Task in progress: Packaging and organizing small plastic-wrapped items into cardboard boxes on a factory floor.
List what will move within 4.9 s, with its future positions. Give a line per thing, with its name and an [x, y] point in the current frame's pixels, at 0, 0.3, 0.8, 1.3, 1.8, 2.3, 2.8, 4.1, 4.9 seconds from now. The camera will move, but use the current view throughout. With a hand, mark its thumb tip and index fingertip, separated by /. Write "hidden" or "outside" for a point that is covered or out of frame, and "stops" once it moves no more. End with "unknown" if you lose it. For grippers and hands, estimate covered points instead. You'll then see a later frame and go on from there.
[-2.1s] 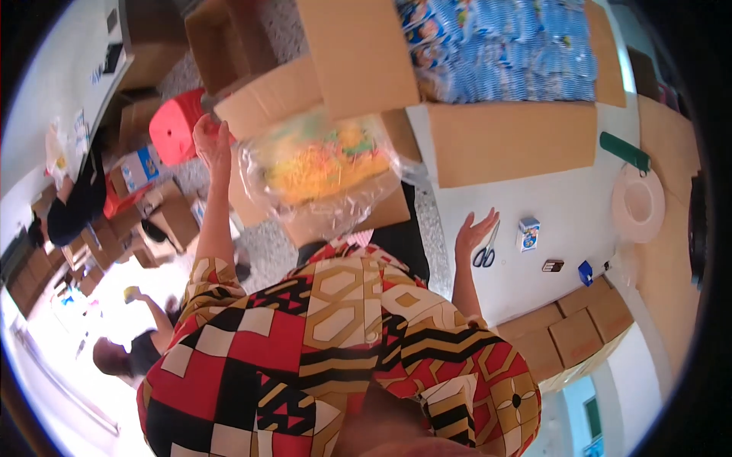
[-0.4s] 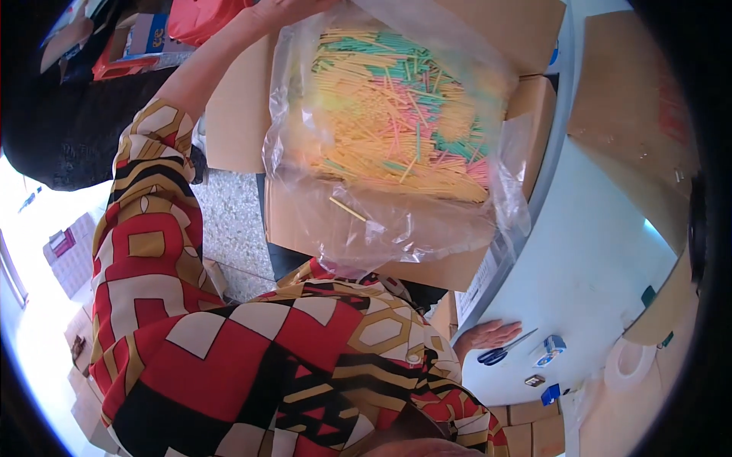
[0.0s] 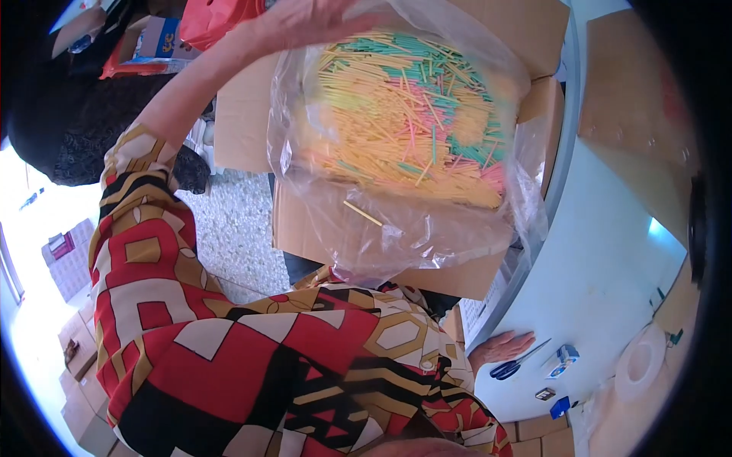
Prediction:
clear plastic liner bag: [403, 143] [410, 129] [418, 120] [425, 102] [422, 104] [405, 100] [401, 103] [397, 99] [396, 99]
left hand: [369, 19]/outside [316, 121]/[304, 106] [299, 153]/[322, 147] [282, 146]/[278, 145] [274, 134]/[278, 131] [217, 69]/[215, 63] [270, 87]/[272, 68] [304, 49]/[311, 28] [269, 62]/[262, 31]
right hand: [512, 333]/[533, 332] [515, 329]/[533, 328] [485, 307]/[510, 287] [317, 168]/[322, 142] [310, 171]/[316, 166] [332, 193]/[332, 191] [374, 112]/[373, 89] [355, 5]/outside [414, 82]/[417, 43]

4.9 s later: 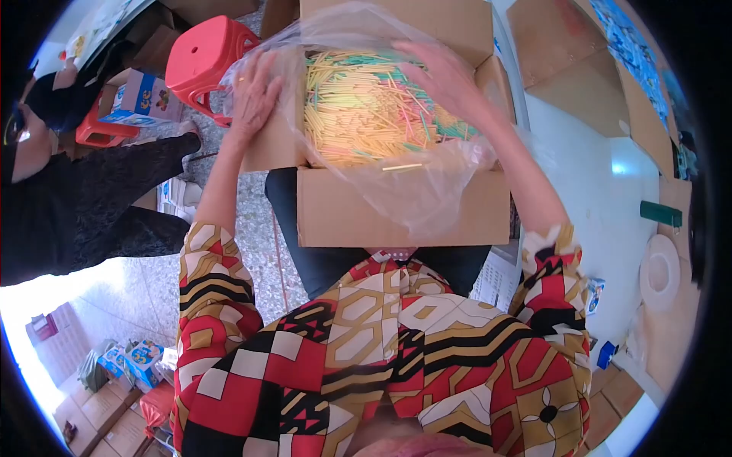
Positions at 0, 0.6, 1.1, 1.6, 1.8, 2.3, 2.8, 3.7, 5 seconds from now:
clear plastic liner bag: [377, 114] [396, 125] [385, 106] stops
stack of blue and white printed packets: [595, 295] [595, 295] [593, 290] [585, 279] [594, 270] [456, 260] [397, 249] [401, 221] [412, 215]
left hand: [279, 80]/[273, 54] [327, 96]/[326, 66] [412, 158]/[424, 139] [407, 198]/[417, 184] [405, 212]/[410, 199] [420, 223]/[427, 204] [385, 220]/[378, 206] [368, 171]/[375, 183] [324, 167]/[368, 164]
right hand: [405, 69]/[400, 45] [475, 182]/[490, 162] [580, 278]/[597, 274] [571, 283]/[594, 277] [577, 273]/[601, 266] [454, 262]/[461, 227] [420, 221]/[427, 175] [447, 158]/[421, 158] [442, 144]/[422, 159]

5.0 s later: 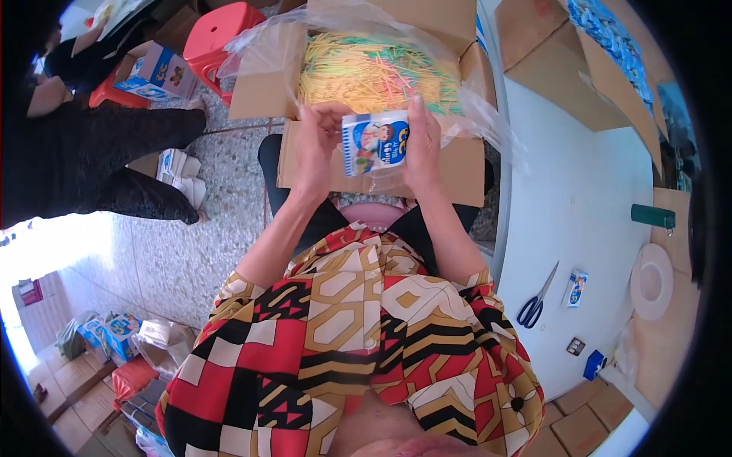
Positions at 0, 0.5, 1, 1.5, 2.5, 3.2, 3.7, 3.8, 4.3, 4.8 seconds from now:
stack of blue and white printed packets: [376, 143] [387, 149] [394, 159] [417, 162] [487, 174] [554, 227] [564, 239] [564, 239] [544, 237] [513, 205]
left hand: [301, 106]/[344, 111] [353, 108]/[369, 125] [382, 120]/[397, 117] [409, 171]/[404, 161] [479, 164]/[477, 160] [547, 209]/[541, 209] [554, 213]/[550, 200] [557, 230]/[555, 210] [555, 221]/[542, 255] [500, 150]/[523, 191]
right hand: [418, 99]/[398, 114] [422, 106]/[396, 122] [417, 116]/[413, 129] [435, 121]/[438, 132] [523, 140]/[510, 161] [579, 220]/[564, 226] [591, 242]/[575, 237] [590, 242]/[575, 237] [582, 224]/[565, 229] [550, 181]/[535, 195]

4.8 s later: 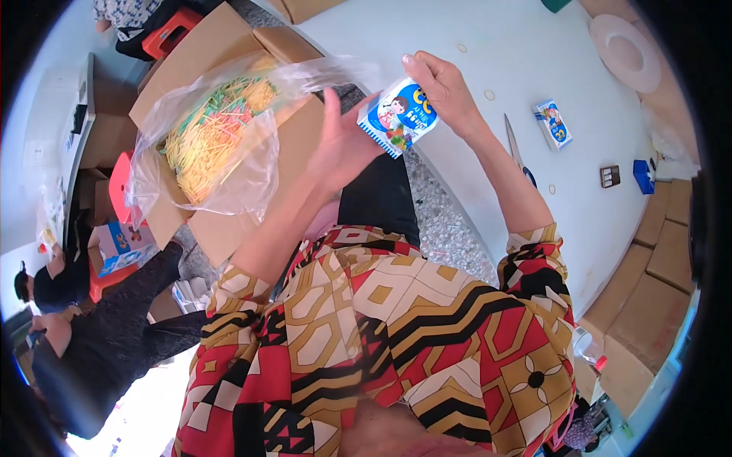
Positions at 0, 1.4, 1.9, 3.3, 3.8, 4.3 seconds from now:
stack of blue and white printed packets: [399, 115] [302, 165] [304, 141] [278, 170] [264, 172] [260, 174]
left hand: [336, 88]/[401, 94] [273, 175]/[294, 140] [292, 152]/[293, 135] [290, 180]/[284, 158] [281, 172]/[276, 159] [279, 173]/[274, 158]
right hand: [403, 61]/[415, 86] [319, 139]/[317, 151] [336, 95]/[325, 95] [264, 152]/[262, 130] [267, 148]/[254, 123] [270, 151]/[257, 134]

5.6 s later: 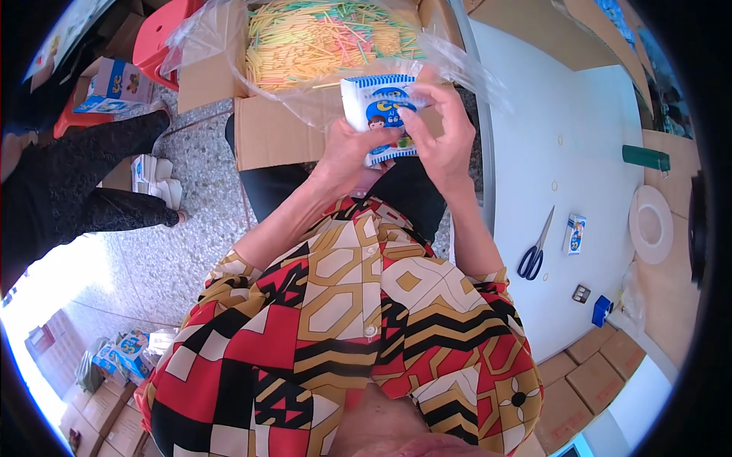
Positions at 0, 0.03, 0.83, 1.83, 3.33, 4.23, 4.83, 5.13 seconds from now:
stack of blue and white printed packets: [381, 118] [382, 118] [388, 121] [390, 124] [363, 95] [359, 122] [351, 168] [321, 81]
left hand: [397, 130]/[397, 115] [397, 130]/[397, 116] [402, 139]/[404, 119] [402, 143]/[404, 120] [378, 106]/[379, 87] [272, 92]/[336, 81] [341, 142]/[369, 147] [311, 83]/[322, 71]
right hand: [412, 106]/[414, 97] [410, 107]/[413, 98] [403, 119]/[412, 114] [410, 127]/[420, 117] [421, 121]/[416, 102] [400, 124]/[393, 113] [387, 160]/[384, 158] [399, 105]/[400, 76]

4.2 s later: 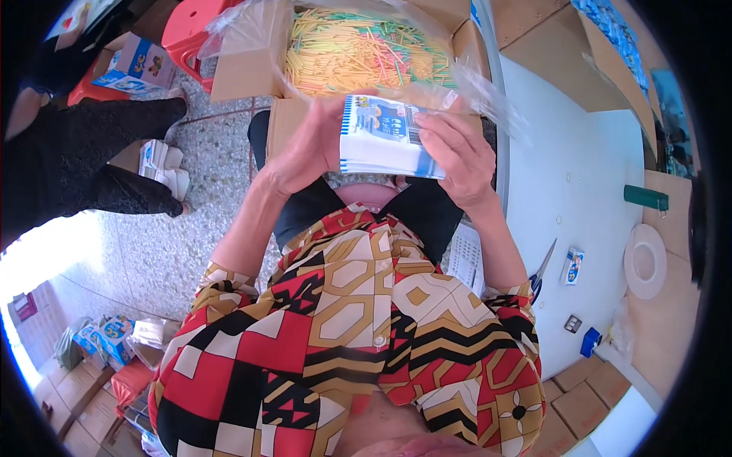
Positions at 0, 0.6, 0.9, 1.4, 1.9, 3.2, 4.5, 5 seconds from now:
stack of blue and white printed packets: [391, 137] [376, 181] [355, 93] [310, 48] [312, 50] [530, 104] [369, 10] [350, 30]
left hand: [314, 94]/[371, 95] [370, 154]/[393, 163] [346, 93]/[357, 84] [309, 46]/[310, 43] [313, 50]/[314, 48] [467, 131]/[469, 111] [373, 110]/[375, 99] [364, 111]/[367, 102]
right hand: [428, 144]/[425, 133] [412, 177]/[411, 174] [428, 127]/[432, 99] [399, 139]/[394, 127] [404, 142]/[399, 131] [534, 95]/[534, 93] [360, 4]/outside [348, 20]/[352, 17]

